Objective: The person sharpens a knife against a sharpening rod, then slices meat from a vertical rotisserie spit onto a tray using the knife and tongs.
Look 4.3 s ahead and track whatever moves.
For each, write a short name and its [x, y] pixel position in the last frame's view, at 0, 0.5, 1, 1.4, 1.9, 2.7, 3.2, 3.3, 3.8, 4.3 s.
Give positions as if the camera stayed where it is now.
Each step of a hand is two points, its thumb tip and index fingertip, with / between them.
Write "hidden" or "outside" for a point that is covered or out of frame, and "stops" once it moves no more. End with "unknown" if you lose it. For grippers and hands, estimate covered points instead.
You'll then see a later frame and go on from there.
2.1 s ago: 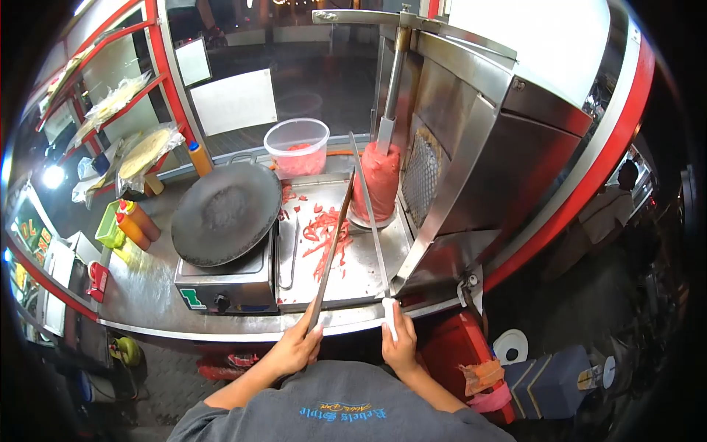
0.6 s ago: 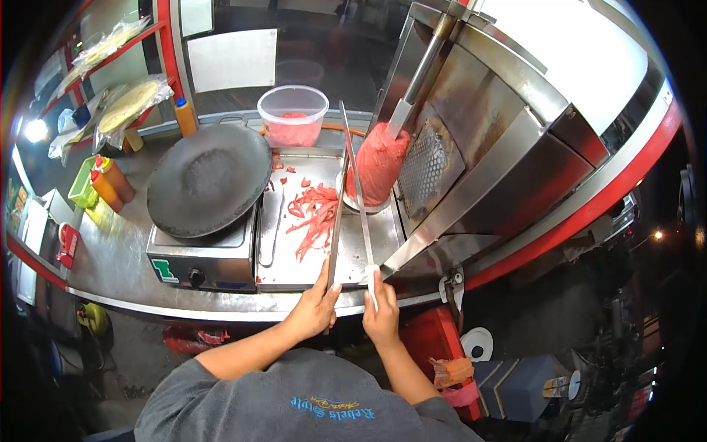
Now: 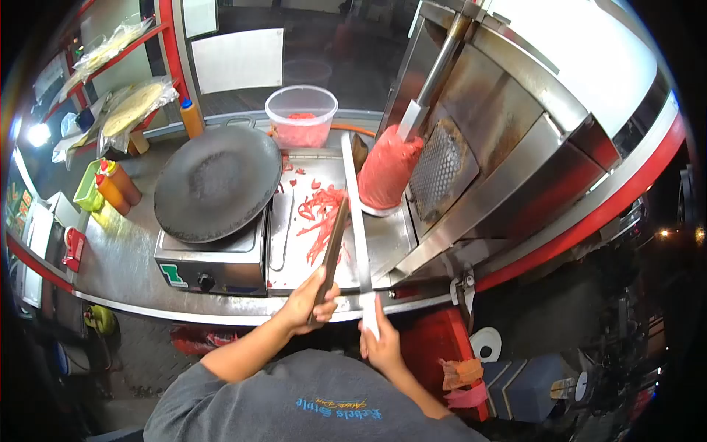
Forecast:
long knife with white handle: [360, 235] [393, 235] [381, 219] [376, 243] [370, 209] [382, 235] [369, 229] [364, 214] [394, 186] [388, 224]
left hand: [322, 267]/[330, 289] [322, 318]/[316, 287] [334, 308]/[324, 275] [339, 284]/[337, 259] [319, 307]/[317, 280] [337, 309]/[326, 276] [335, 270]/[347, 265] [329, 262]/[341, 281] [316, 322]/[312, 291] [332, 308]/[323, 276]
right hand: [363, 328]/[376, 297] [382, 326]/[395, 310] [377, 315]/[390, 296] [378, 332]/[388, 311] [371, 308]/[384, 284] [375, 325]/[390, 306] [374, 316]/[385, 290] [370, 290]/[381, 259] [380, 287]/[396, 265] [374, 319]/[389, 300]

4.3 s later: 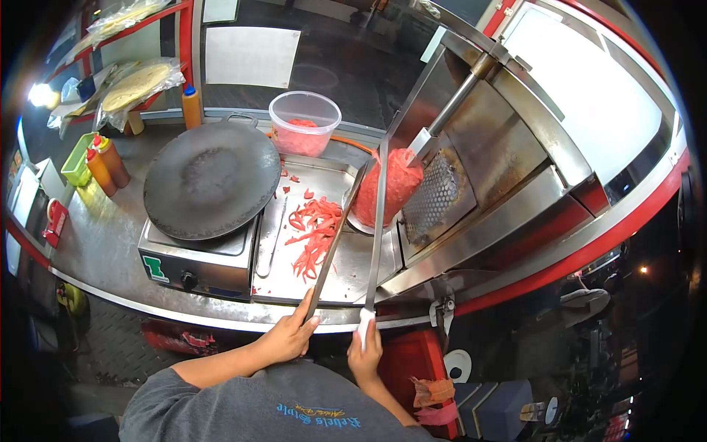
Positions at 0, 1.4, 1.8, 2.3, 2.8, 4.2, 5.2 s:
long knife with white handle: [378, 243] [379, 249] [371, 259] [362, 255] [371, 221] [354, 226] [375, 250]
left hand: [318, 321]/[310, 288] [302, 328]/[301, 297] [319, 315]/[311, 283] [326, 283]/[328, 261] [296, 321]/[298, 293] [320, 276]/[329, 288] [312, 323]/[306, 290]
right hand: [355, 334]/[371, 317] [356, 342]/[372, 324] [354, 348]/[368, 332] [356, 343]/[368, 321] [351, 322]/[366, 300] [347, 305]/[362, 276] [352, 340]/[368, 323]

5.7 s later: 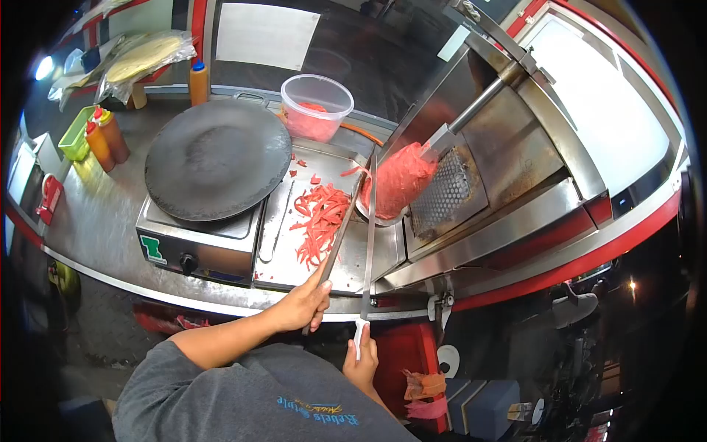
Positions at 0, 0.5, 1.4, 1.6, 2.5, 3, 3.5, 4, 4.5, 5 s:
long knife with white handle: [369, 254] [355, 237] [378, 220] [374, 231] [393, 216] [377, 248] [367, 254] [369, 225] [392, 207] [381, 216]
long dark wooden spatula: [339, 236] [330, 233] [340, 233] [340, 235] [330, 242] [339, 234] [338, 236] [323, 236] [336, 239] [341, 232]
left hand: [330, 285]/[330, 257] [301, 299]/[309, 277] [321, 311]/[313, 276] [327, 300]/[320, 266] [298, 323]/[299, 292] [315, 312]/[311, 277] [327, 287]/[329, 261] [292, 310]/[298, 285] [308, 318]/[307, 286] [326, 303]/[318, 269]
right hand: [352, 340]/[367, 321] [344, 331]/[359, 307] [353, 316]/[370, 298] [355, 320]/[371, 301] [360, 316]/[378, 301] [352, 336]/[368, 320] [353, 344]/[368, 325] [349, 324]/[365, 303] [360, 306]/[379, 288] [358, 307]/[375, 289]

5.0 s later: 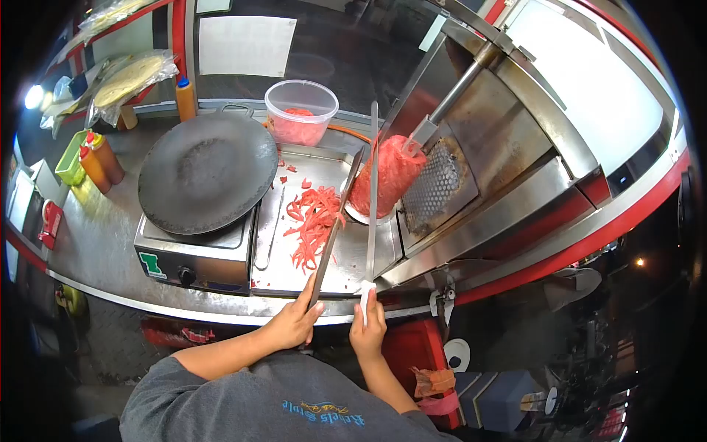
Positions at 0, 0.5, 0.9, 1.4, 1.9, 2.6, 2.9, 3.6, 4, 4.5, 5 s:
long knife with white handle: [372, 214] [355, 225] [387, 196] [369, 230] [362, 255] [377, 199] [379, 224] [372, 234] [368, 229] [347, 241] [384, 246]
long dark wooden spatula: [333, 234] [327, 245] [322, 242] [330, 230] [328, 238] [315, 239] [323, 240] [331, 230] [333, 230] [324, 239] [320, 249]
left hand: [322, 306]/[313, 272] [316, 273]/[330, 277] [295, 324]/[297, 296] [311, 308]/[308, 276] [320, 286]/[319, 260] [288, 318]/[288, 291] [299, 321]/[297, 287] [319, 305]/[309, 269] [329, 293]/[319, 259] [311, 272]/[324, 263] [297, 328]/[292, 295]
right hand: [357, 308]/[372, 288] [353, 304]/[368, 274] [359, 301]/[377, 280] [353, 323]/[368, 306] [356, 344]/[369, 324] [357, 294]/[378, 273] [355, 321]/[370, 305] [355, 326]/[371, 309] [356, 321]/[369, 301] [340, 331]/[352, 304] [354, 337]/[373, 320]

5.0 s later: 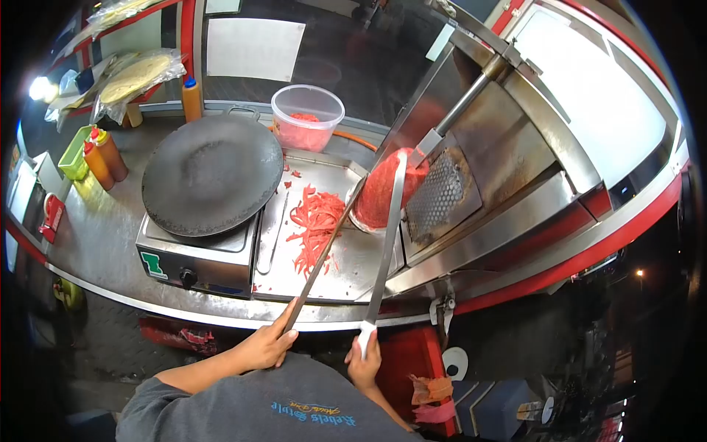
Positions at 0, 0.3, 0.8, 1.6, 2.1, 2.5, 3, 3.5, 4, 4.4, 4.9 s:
long knife with white handle: [387, 254] [386, 217] [371, 247] [389, 206] [381, 222] [370, 227] [357, 245] [380, 230] [369, 253] [366, 250] [358, 260]
long dark wooden spatula: [324, 255] [327, 255] [333, 244] [324, 252] [331, 249] [335, 247] [334, 252] [325, 252] [334, 246] [333, 252] [324, 248]
left hand: [298, 334]/[294, 300] [307, 331]/[301, 296] [323, 312]/[314, 278] [297, 334]/[297, 302] [312, 329]/[305, 294] [325, 315]/[315, 280] [315, 273]/[314, 309] [300, 334]/[299, 300] [318, 321]/[311, 284] [328, 300]/[324, 270] [299, 269]/[297, 303]
right hand: [354, 344]/[374, 327] [358, 311]/[376, 292] [356, 337]/[370, 318] [361, 308]/[380, 288] [360, 315]/[377, 298] [360, 318]/[374, 297] [350, 326]/[367, 294] [357, 327]/[374, 312] [355, 343]/[370, 328] [360, 345]/[372, 326] [355, 342]/[373, 314]

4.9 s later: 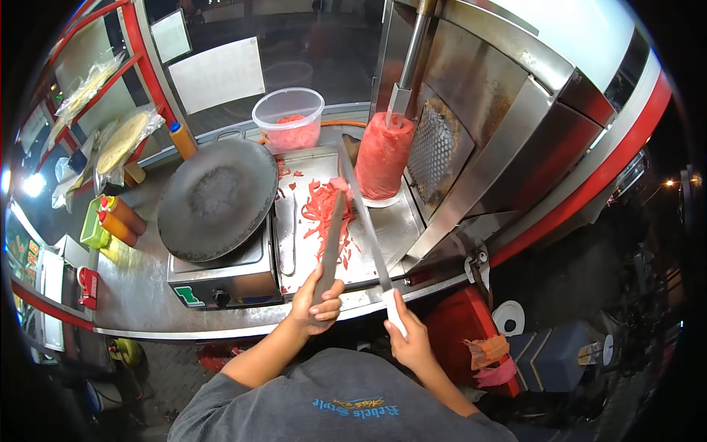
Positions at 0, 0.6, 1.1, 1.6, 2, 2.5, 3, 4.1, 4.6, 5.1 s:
long knife with white handle: [370, 236] [413, 302] [437, 354] [421, 328] [399, 300] [405, 297] stops
long dark wooden spatula: [334, 234] [320, 233] [312, 235] [304, 244] [321, 244] [329, 241] [301, 230] [305, 252] [291, 254] [293, 299]
pile of red meat strips: [325, 214] [325, 214] [325, 214] [325, 214] [325, 214] [325, 214] [325, 214] [326, 231] [330, 234] [335, 253]
left hand: [315, 261]/[321, 294] [301, 307]/[303, 280] [289, 303]/[292, 276] [288, 295]/[287, 270] [318, 294]/[309, 269] [318, 302]/[310, 269] [282, 298]/[279, 263] [271, 309]/[275, 268] [253, 333]/[249, 289] [259, 381]/[249, 340]
right hand: [389, 319]/[399, 287] [446, 375]/[439, 354] [463, 412]/[458, 394] [427, 349]/[419, 341] [395, 295]/[389, 297] [553, 431]/[582, 420] [467, 355]/[461, 346] [405, 380]/[400, 376] [410, 393]/[403, 391] [411, 403]/[404, 400]

